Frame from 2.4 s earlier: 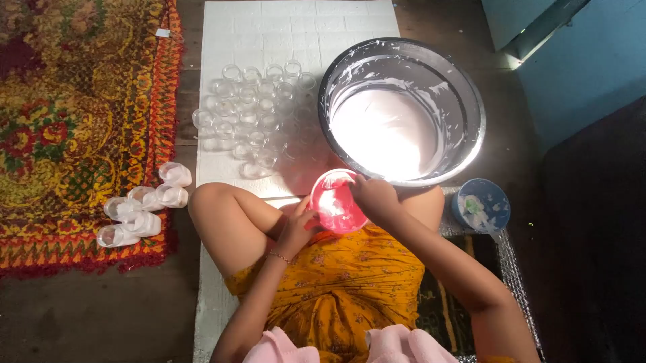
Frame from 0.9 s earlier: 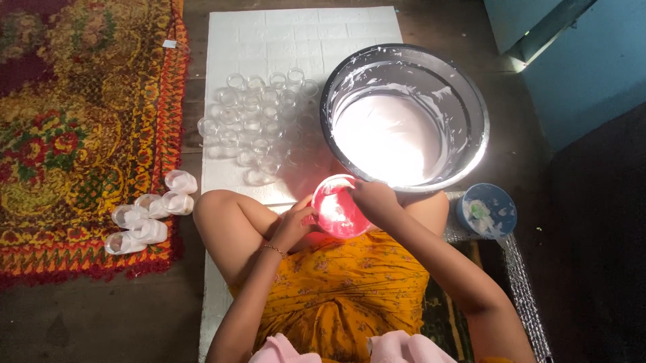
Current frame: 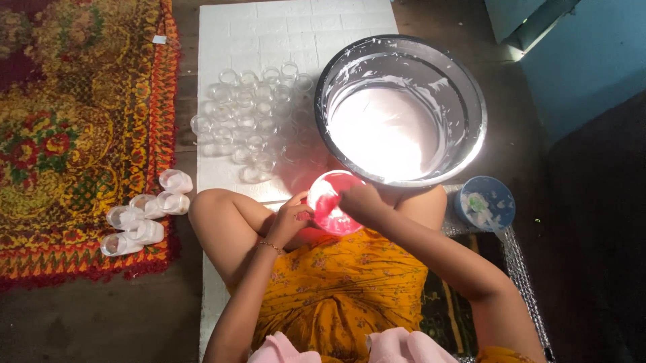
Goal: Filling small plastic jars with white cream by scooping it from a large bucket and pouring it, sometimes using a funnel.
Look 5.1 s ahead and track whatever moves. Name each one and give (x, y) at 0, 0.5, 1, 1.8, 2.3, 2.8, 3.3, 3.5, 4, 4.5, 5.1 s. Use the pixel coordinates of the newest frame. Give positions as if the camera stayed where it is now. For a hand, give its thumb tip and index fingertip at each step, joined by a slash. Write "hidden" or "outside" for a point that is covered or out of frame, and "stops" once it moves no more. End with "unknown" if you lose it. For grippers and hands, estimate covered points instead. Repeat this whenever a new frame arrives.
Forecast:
pink plastic spoon: (331, 202) (335, 203) (338, 201) (338, 207) (338, 204) (339, 203) (342, 202) (351, 208) (344, 199) (358, 186) (348, 184)
left hand: (317, 224)/(313, 217) (317, 221)/(315, 216) (318, 221)/(313, 215) (319, 220)/(313, 215) (320, 221)/(313, 216) (321, 220)/(314, 214) (321, 220)/(315, 215) (321, 220)/(314, 215) (335, 222)/(320, 196) (339, 224)/(330, 225) (338, 224)/(327, 224)
right hand: (353, 200)/(352, 204) (356, 196)/(354, 206) (355, 192)/(355, 196) (356, 194)/(357, 200) (358, 189)/(361, 196) (358, 189)/(361, 195) (359, 186)/(362, 192) (365, 186)/(371, 193) (367, 190)/(366, 192) (375, 211)/(367, 187) (364, 209)/(356, 190)

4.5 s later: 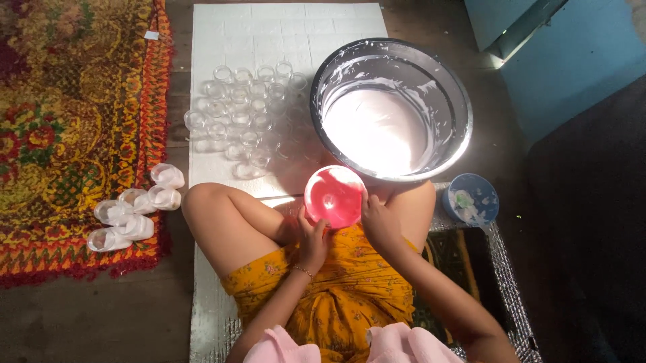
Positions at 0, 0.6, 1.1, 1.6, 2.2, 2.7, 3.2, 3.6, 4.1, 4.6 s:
pink plastic spoon: (355, 188) (345, 185) (342, 196) (343, 202) (333, 190) (354, 195) (340, 205) (341, 203) (345, 203) (349, 192)
left hand: (336, 224)/(327, 225) (336, 225)/(324, 224) (332, 224)/(321, 224) (328, 225)/(320, 224) (328, 228)/(319, 224) (316, 222)/(311, 205) (324, 221)/(320, 216) stops
right hand: (372, 211)/(364, 189) (360, 210)/(353, 191) (358, 211)/(353, 208) (364, 214)/(360, 214) (352, 196)/(345, 197) (378, 220)/(368, 206) (358, 222)/(354, 212) (359, 220)/(358, 214) (366, 224)/(365, 213) (364, 207)/(364, 206)

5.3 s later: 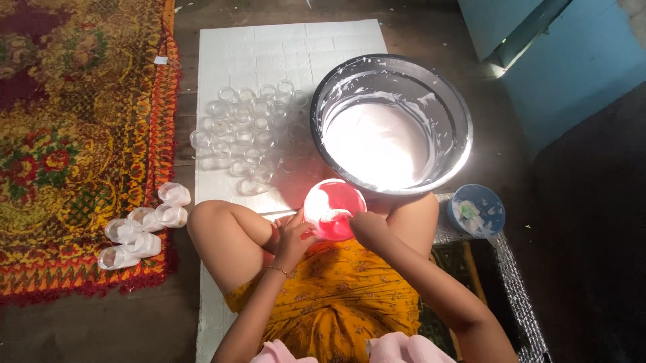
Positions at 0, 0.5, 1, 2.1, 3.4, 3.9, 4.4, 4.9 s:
pink plastic spoon: (340, 214) (341, 212) (337, 212) (325, 203) (332, 206) (354, 196) (351, 196) (341, 197)
left hand: (321, 235)/(317, 229) (325, 230)/(319, 226) (323, 233)/(318, 230) (322, 239)/(316, 232) (316, 232)/(314, 229) (341, 240)/(325, 243) (343, 239)/(329, 240) (338, 236)/(325, 238)
right hand: (360, 228)/(359, 229) (365, 225)/(360, 225) (365, 215)/(360, 217) (346, 203)/(342, 207) (358, 214)/(346, 209) (369, 227)/(364, 202) (364, 222)/(358, 203) (360, 220)/(350, 201)

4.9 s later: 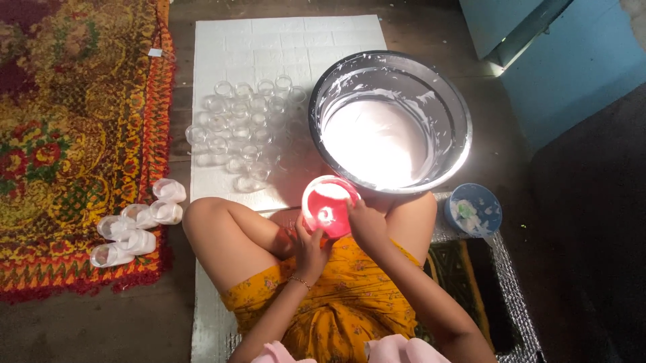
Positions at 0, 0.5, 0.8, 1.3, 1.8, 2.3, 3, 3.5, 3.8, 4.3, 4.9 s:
pink plastic spoon: (342, 196) (344, 200) (339, 201) (344, 191) (344, 192) (342, 192) (335, 212) (360, 214) (358, 213) (356, 200) (345, 197)
left hand: (339, 235)/(326, 236) (339, 234)/(325, 236) (338, 235)/(325, 236) (338, 235)/(324, 236) (339, 233)/(325, 235) (338, 235)/(325, 233) (335, 238)/(323, 236) (295, 212)/(307, 192) (308, 222)/(305, 225) (328, 242)/(329, 240) (337, 238)/(331, 238)
right hand: (361, 219)/(351, 200) (360, 226)/(354, 207) (356, 230)/(350, 211) (364, 215)/(354, 199) (360, 216)/(351, 198) (358, 211)/(350, 191) (349, 220)/(347, 214) (380, 240)/(370, 230) (376, 237)/(369, 224) (364, 225)/(363, 200) (355, 219)/(354, 202)

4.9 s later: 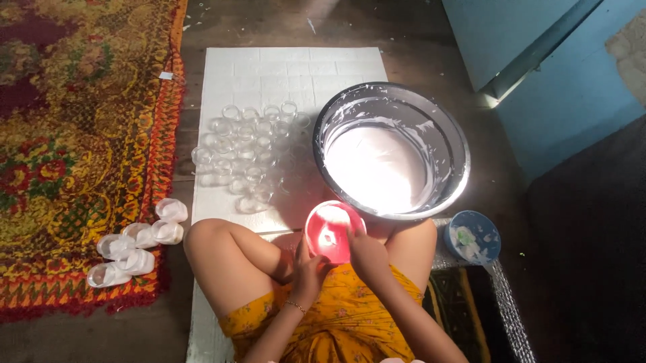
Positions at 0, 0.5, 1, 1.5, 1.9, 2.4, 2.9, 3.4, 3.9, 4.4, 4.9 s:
pink plastic funnel: (334, 233) (330, 230) (331, 233) (330, 230) (327, 228) (332, 231) (331, 229) (331, 228) (328, 227) (322, 219) (323, 218)
pink plastic spoon: (343, 221) (340, 223) (340, 239) (340, 226) (345, 222) (341, 215) (340, 224) (337, 232) (342, 219) (352, 226) (353, 230)
left hand: (334, 261)/(328, 261) (335, 259)/(323, 245) (324, 256)/(323, 259) (326, 259)/(322, 256) (327, 254)/(322, 255) (329, 259)/(323, 257) (323, 255)/(320, 254) (323, 253)/(320, 255) (327, 258)/(314, 254) (320, 252)/(310, 247) (319, 253)/(311, 249)
right hand: (353, 243)/(353, 225) (361, 243)/(356, 237) (361, 250)/(356, 249) (362, 240)/(357, 239) (363, 244)/(357, 238) (362, 237)/(352, 221) (357, 236)/(353, 234) (357, 237)/(355, 243) (369, 252)/(354, 224) (373, 264)/(368, 238) (371, 263)/(366, 238)

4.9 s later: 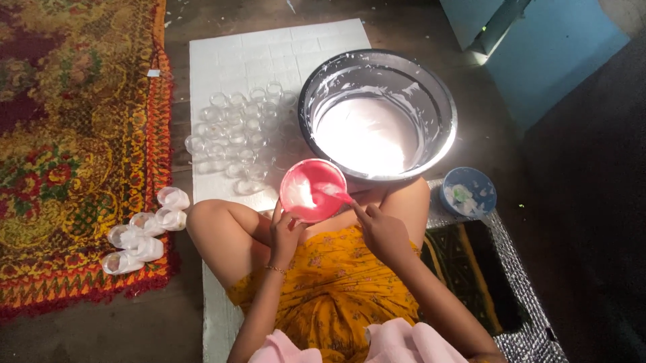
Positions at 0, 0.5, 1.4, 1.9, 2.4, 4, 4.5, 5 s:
pink plastic funnel: (313, 190) (312, 191) (293, 193) (277, 199) (367, 156) (463, 202) stops
pink plastic spoon: (339, 195) (337, 193) (349, 187) (395, 162) (464, 205) (446, 209) stops
small clear plastic jar: hidden hidden (321, 210) (321, 210) hidden (313, 220) (188, 206) (157, 247)
left hand: (313, 223)/(305, 220) (312, 223)/(304, 221) (295, 224)/(287, 223) (282, 225)/(274, 226) (352, 196)/(347, 171) (326, 224)/(323, 213) (208, 202)/(194, 207) (180, 249)/(165, 244)
right hand: (360, 224)/(352, 200) (360, 221)/(351, 202) (370, 214)/(364, 199) (404, 194)/(400, 193) (459, 215)/(456, 215) unknown

